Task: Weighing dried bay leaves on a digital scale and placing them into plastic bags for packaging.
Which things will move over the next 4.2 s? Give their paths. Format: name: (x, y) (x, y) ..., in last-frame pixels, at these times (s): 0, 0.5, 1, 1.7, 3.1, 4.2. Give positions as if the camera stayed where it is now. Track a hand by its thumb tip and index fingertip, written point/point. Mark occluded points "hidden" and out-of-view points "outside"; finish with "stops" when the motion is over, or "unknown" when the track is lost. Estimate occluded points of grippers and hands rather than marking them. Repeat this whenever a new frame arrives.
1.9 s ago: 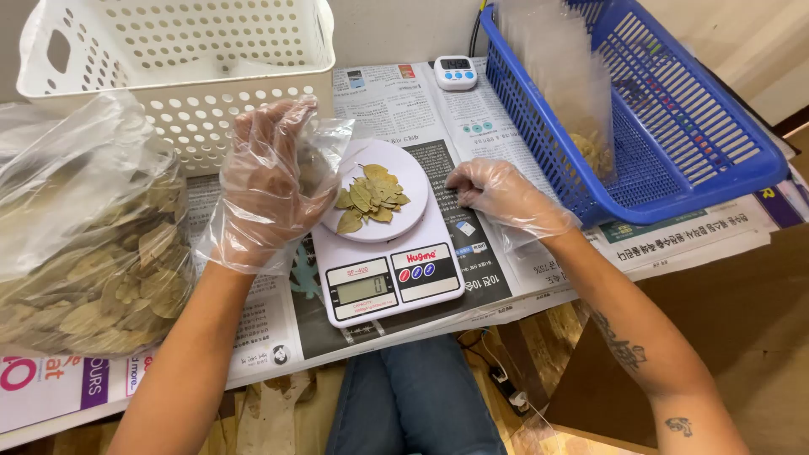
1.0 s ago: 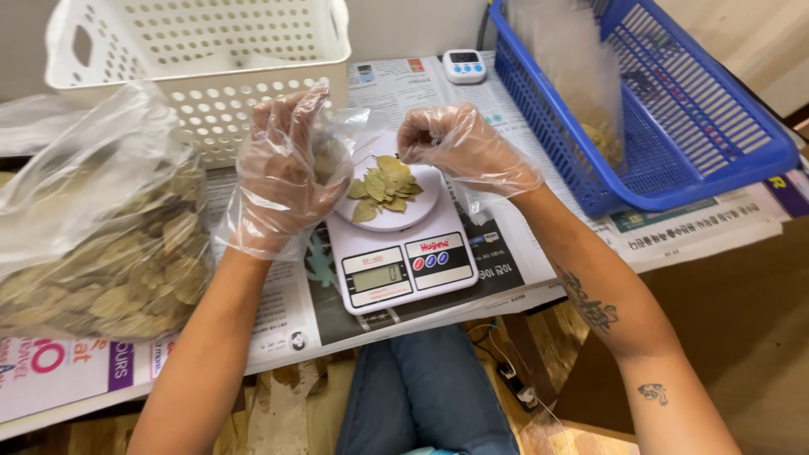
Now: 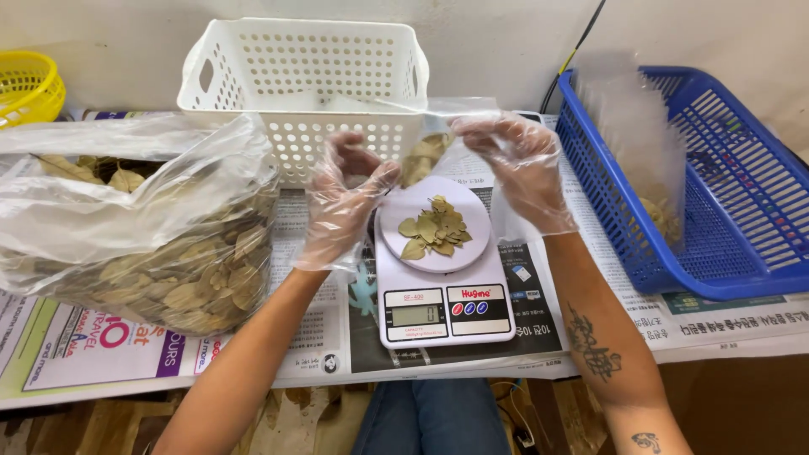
small clear plastic bag with bay leaves: (427, 152) (420, 162) (417, 181) (413, 160) (413, 167) (409, 179)
left hand: (398, 165)/(362, 139) (400, 179)/(396, 149) (405, 185)/(404, 163) (410, 195)/(405, 168) (406, 182)/(395, 166) (407, 172)/(399, 156)
right hand: (457, 137)/(457, 139) (453, 156)/(444, 152) (425, 189)/(411, 169) (448, 150)/(429, 152) (412, 156)/(423, 136) (421, 174)/(425, 160)

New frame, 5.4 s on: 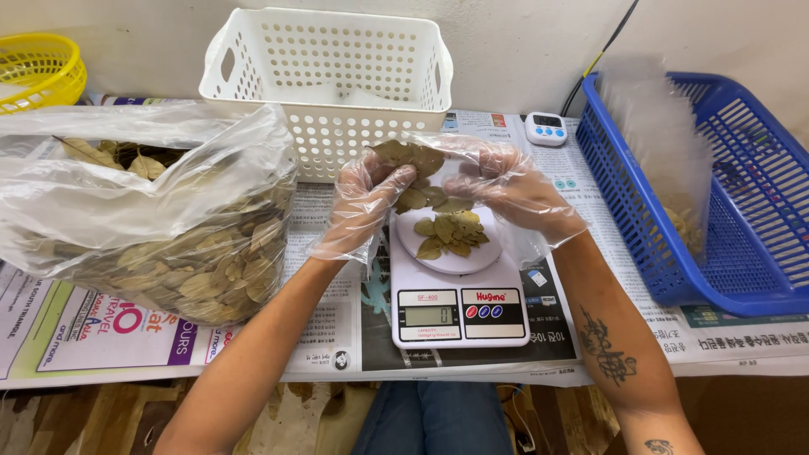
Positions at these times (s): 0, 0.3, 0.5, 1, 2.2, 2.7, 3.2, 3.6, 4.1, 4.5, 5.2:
small clear plastic bag with bay leaves: (423, 173) (424, 172) (423, 177) (402, 163) (402, 166) (407, 160) (402, 163) (400, 165) (405, 169) (415, 176) (427, 180)
small pile of dried bay leaves: (451, 234) (451, 234) (451, 234) (451, 234) (444, 226) (457, 216) (451, 219) (458, 228) stops
small bunch of dried bay leaves: hidden hidden hidden hidden hidden hidden (468, 210) (473, 211) (506, 158) (472, 171) (456, 151)
left hand: (425, 166)/(425, 154) (434, 170)/(433, 156) (430, 172)/(426, 161) (396, 151)/(387, 138) (406, 149)/(395, 135) (404, 152)/(396, 136) (403, 146)/(395, 137) (394, 151)/(385, 143) (401, 153)/(395, 142) (415, 159)/(409, 148) (426, 177)/(424, 165)
right hand: (433, 178)/(434, 159) (456, 145)/(459, 155) (430, 166)/(438, 173) (502, 142)/(496, 132) (450, 237)/(431, 195) (448, 223)/(424, 223) (478, 226)/(464, 199) (493, 214)/(469, 201) (522, 170)/(518, 164) (493, 172)/(501, 162) (479, 151)/(486, 138)

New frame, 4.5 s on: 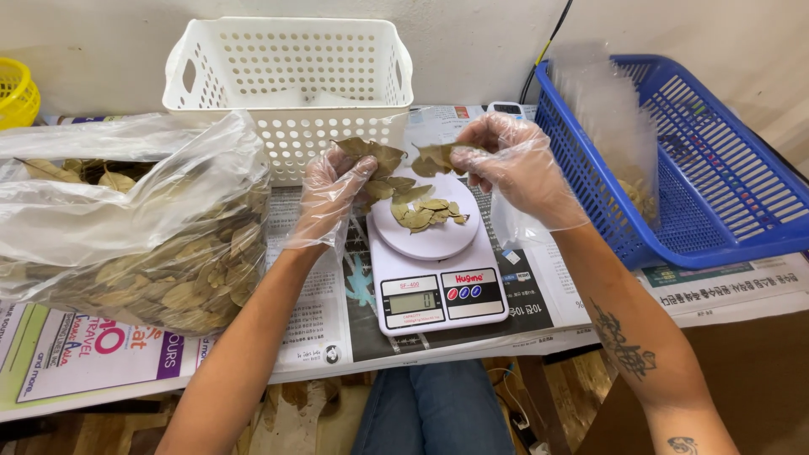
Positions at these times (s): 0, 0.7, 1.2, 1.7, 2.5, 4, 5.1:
small clear plastic bag with bay leaves: (382, 169) (393, 172) (391, 174) (365, 154) (380, 166) (396, 170) (394, 155)
small bunch of dried bay leaves: (434, 159) (417, 142) (406, 168) (377, 150) (390, 160) hidden hidden
left hand: (379, 153)/(374, 143) (391, 169)/(388, 158) (390, 169)/(387, 159) (357, 146)/(351, 135) (374, 156)/(368, 144) (392, 169)/(385, 155) (369, 148)/(367, 139)
right hand: (453, 159)/(459, 149) (438, 140)/(444, 127) (426, 139)/(437, 124) (457, 144)/(466, 135) (434, 162)/(435, 139) (416, 151)/(422, 127) (420, 143)/(427, 137)

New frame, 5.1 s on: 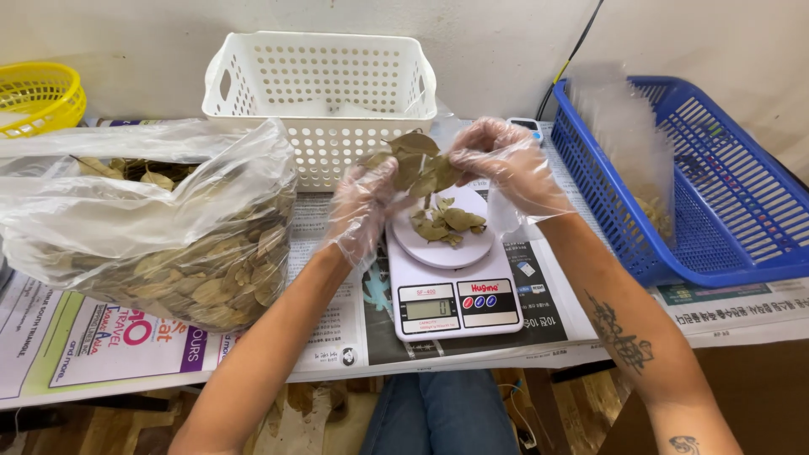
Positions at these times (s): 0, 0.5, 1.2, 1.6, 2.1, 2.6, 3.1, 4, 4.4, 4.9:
small clear plastic bag with bay leaves: (417, 167) (415, 159) (414, 158) (423, 160) (464, 182) (624, 156) (753, 185) (651, 199) (658, 200) (658, 200)
left hand: (394, 159)/(390, 150) (399, 166)/(392, 154) (414, 173)/(407, 162) (405, 170)/(403, 165) (454, 195)/(446, 182) (586, 165)/(580, 183) (748, 179)/(746, 160) (653, 184)/(653, 150) (599, 190)/(610, 129) (365, 58)/(375, 66)
right hand: (443, 156)/(450, 150) (428, 143)/(437, 102) (407, 166)/(421, 140) (424, 166)/(435, 152) (459, 210)/(468, 178) (640, 174)/(635, 155) (753, 211)/(747, 192) (628, 237)/(637, 205) (668, 235)/(686, 195) (564, 109)/(557, 93)

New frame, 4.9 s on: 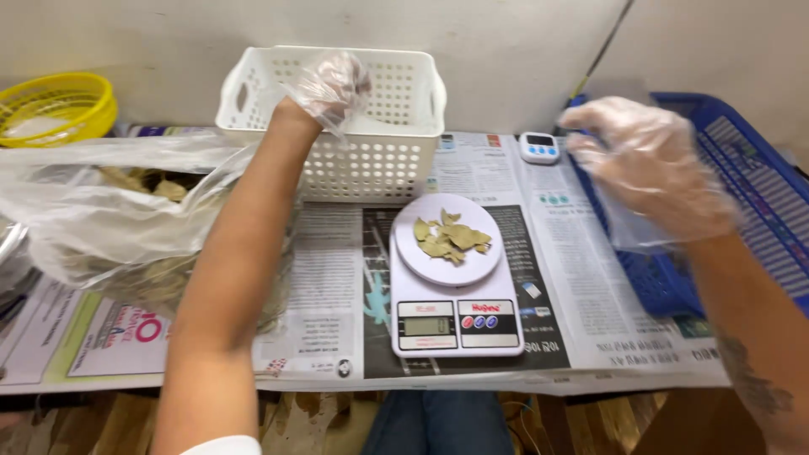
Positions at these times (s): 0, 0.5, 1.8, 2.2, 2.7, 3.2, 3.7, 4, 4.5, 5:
empty small clear plastic bag: hidden (354, 124) (358, 75) (451, 114) (445, 173) (443, 192) (425, 188) (429, 180) (448, 211) (406, 174)
left hand: (372, 77)/(382, 85) (323, 109)/(318, 113) (320, 26)/(333, 34) (455, 111)/(455, 96) (431, 170)/(429, 170) (446, 188)/(427, 192) (446, 203)/(431, 148) (462, 236)/(417, 120) (448, 225)/(474, 183) (399, 187)/(404, 120)
right hand: (568, 138)/(563, 120) (379, 112)/(378, 102) (378, 69)/(394, 10) (465, 105)/(469, 107) (461, 169)/(474, 150) (446, 191)/(452, 192) (550, 172)/(437, 155) (575, 168)/(446, 149) (518, 164)/(426, 170) (510, 181)/(470, 179)

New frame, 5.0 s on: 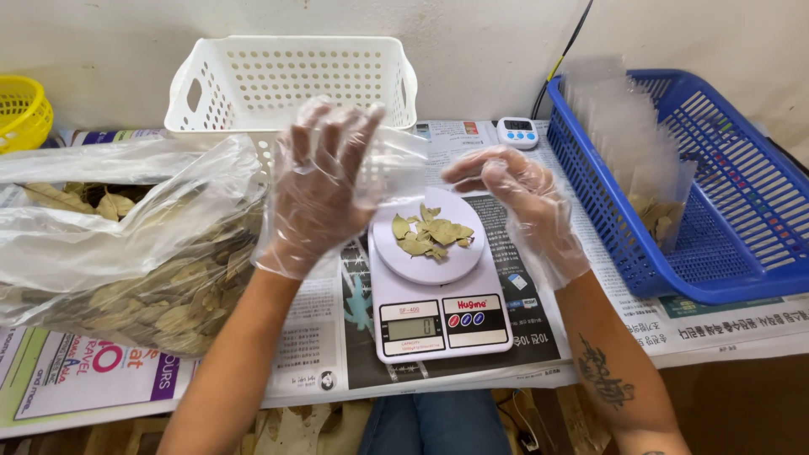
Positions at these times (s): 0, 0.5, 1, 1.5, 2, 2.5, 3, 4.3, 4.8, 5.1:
empty small clear plastic bag: (386, 167) (370, 172) (372, 168) (376, 169) (381, 177) (390, 196) (346, 235) (342, 228) (353, 211) (331, 230)
small pile of dried bay leaves: (431, 234) (415, 241) (429, 227) (429, 227) (432, 237) (438, 232) (424, 238) hidden hidden hidden
handful of dried bay leaves: hidden hidden hidden hidden hidden hidden hidden hidden (168, 171) (180, 186)
left hand: (379, 181)/(379, 109) (371, 185)/(354, 125) (374, 184)/(349, 119) (376, 186)/(351, 121) (376, 199)/(368, 127) (392, 229)/(387, 162) (369, 244)/(352, 242) (348, 214)/(336, 239) (368, 223)/(342, 189) (331, 197)/(318, 229)
right hand: (498, 170)/(455, 169) (397, 262)/(396, 247) (452, 193)/(441, 179) (449, 204)/(435, 183) (415, 237)/(408, 228) (440, 213)/(428, 206) (177, 164)/(118, 167) (190, 192)/(164, 212) (192, 159)/(140, 160) (192, 195)/(168, 208)

